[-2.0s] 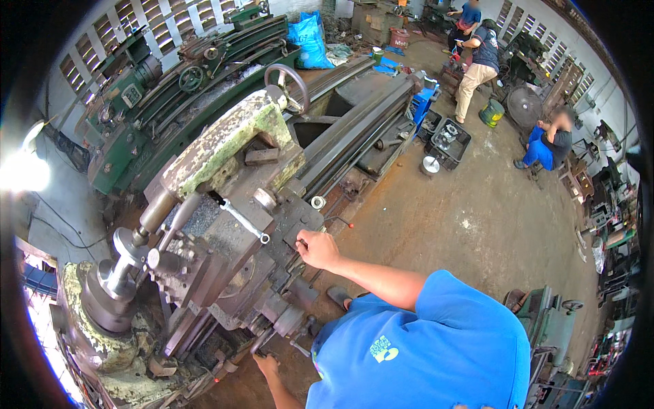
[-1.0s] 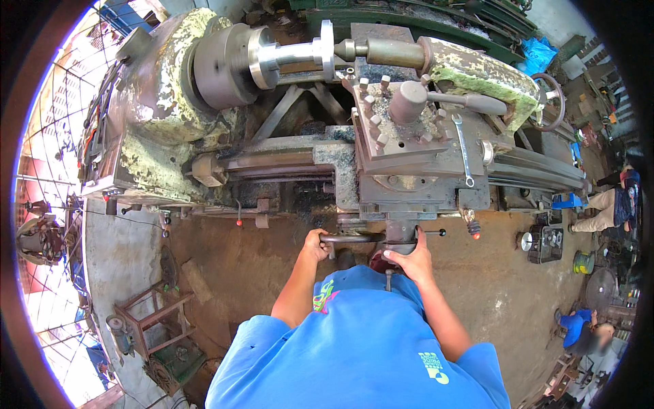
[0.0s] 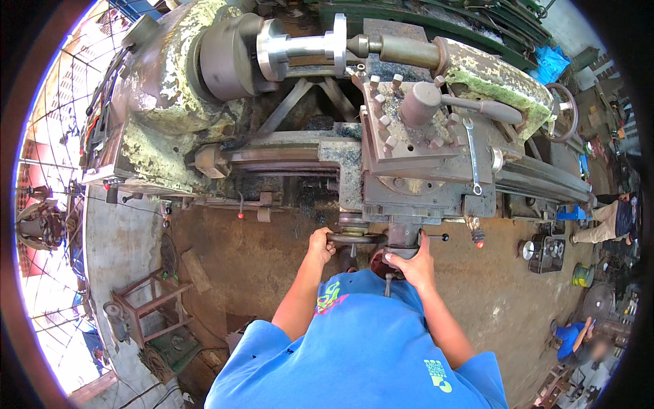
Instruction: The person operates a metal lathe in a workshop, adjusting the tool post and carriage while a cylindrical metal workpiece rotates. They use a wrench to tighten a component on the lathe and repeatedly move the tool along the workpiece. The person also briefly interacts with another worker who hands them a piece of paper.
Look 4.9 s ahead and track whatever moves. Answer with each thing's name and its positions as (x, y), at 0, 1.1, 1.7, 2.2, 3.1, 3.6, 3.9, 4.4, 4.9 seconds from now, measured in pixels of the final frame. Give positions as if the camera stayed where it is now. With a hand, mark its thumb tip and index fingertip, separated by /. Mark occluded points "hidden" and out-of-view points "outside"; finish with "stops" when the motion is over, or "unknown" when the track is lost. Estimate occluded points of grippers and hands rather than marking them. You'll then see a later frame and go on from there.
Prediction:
left hand: (331, 230)/(329, 235) (321, 223)/(320, 228) (339, 226)/(315, 217) (339, 227)/(315, 222) (341, 224)/(319, 217) (335, 220)/(308, 213) (331, 219)/(306, 215) (336, 288)/(329, 286) (343, 307)/(343, 309)
right hand: (390, 257)/(424, 232) (405, 243)/(405, 230) (417, 234)/(438, 235) (412, 237)/(430, 231) (486, 224)/(488, 220) (469, 206)/(470, 207) (463, 207)/(467, 207) (456, 212)/(459, 205) (458, 209)/(461, 204)

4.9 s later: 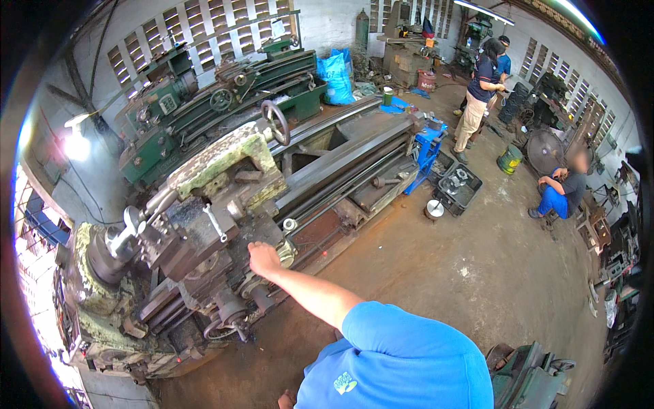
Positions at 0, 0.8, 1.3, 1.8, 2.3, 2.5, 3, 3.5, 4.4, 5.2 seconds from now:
left hand: (286, 383)/(289, 385) (303, 395)/(305, 396) (304, 399)/(304, 400) (306, 401)/(306, 401) stops
right hand: (255, 257)/(254, 251) (253, 248)/(256, 242) (253, 246)/(257, 242) (254, 246)/(257, 241) (255, 246)/(258, 241) (254, 246)/(259, 242) (256, 243)/(260, 240) (256, 244)/(261, 241) stops

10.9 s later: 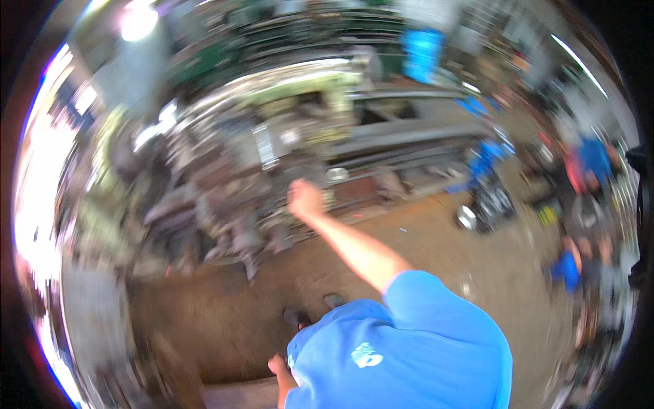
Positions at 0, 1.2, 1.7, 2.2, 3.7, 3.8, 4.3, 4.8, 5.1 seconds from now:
left hand: (284, 359)/(281, 360) (265, 316)/(264, 324) (236, 279)/(232, 281) (224, 252)/(205, 251) (229, 260)/(212, 258) (228, 255)/(208, 252) (231, 261)/(213, 249) (225, 235)/(204, 239) (223, 235)/(203, 245)
right hand: (294, 192)/(296, 190) (298, 188)/(302, 187) (300, 185)/(306, 184) (296, 187)/(302, 186) (300, 185)/(306, 185) (301, 185)/(306, 185) (295, 191)/(298, 192) (304, 181)/(308, 177) (303, 185)/(307, 175)

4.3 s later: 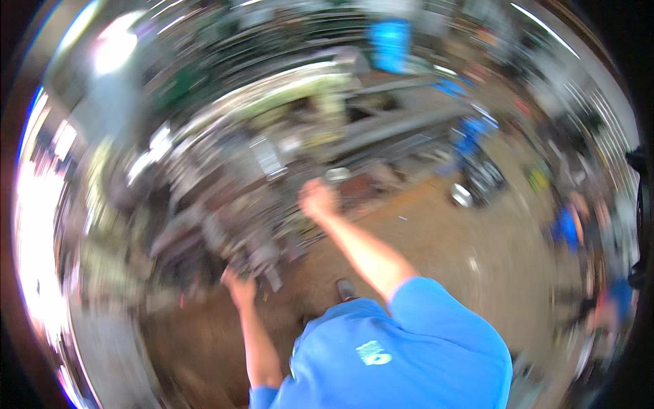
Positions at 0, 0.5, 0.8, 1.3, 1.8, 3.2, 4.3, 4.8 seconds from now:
left hand: (251, 274)/(230, 266) (238, 249)/(217, 258) (236, 250)/(216, 264) (250, 256)/(230, 266) (251, 262)/(229, 266) (252, 273)/(246, 277) (245, 260)/(247, 272) (244, 261)/(244, 275)
right hand: (306, 191)/(309, 192) (315, 180)/(317, 176) (315, 183)/(316, 173) (316, 182)/(319, 182) (323, 176)/(327, 176) (349, 199)/(348, 200) (326, 247)/(330, 232) (331, 230)/(329, 233)

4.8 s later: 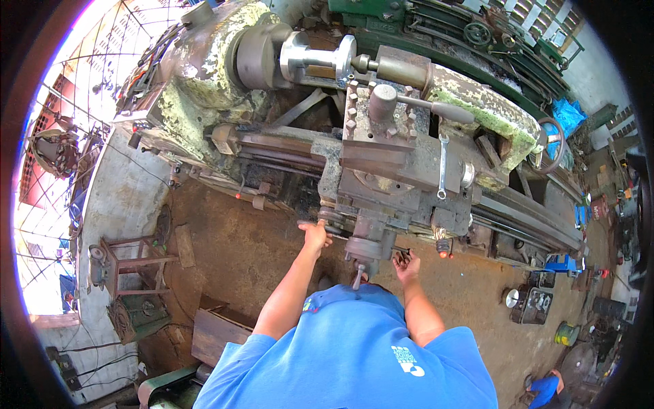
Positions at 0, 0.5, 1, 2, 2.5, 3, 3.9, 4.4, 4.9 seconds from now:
control lever with red knob: (443, 247) (443, 247) (442, 245) (451, 234) stops
left hand: (321, 219)/(311, 228) (321, 218)/(315, 225) (317, 217)/(312, 224) (318, 217)/(307, 223) (317, 217)/(307, 222) (317, 216)/(307, 222) (306, 230)/(309, 234) (317, 218)/(311, 224) (356, 260)/(354, 248)
right hand: (411, 250)/(407, 250) (419, 249)/(412, 250) (451, 246)/(450, 248) (449, 226)/(450, 228) stops

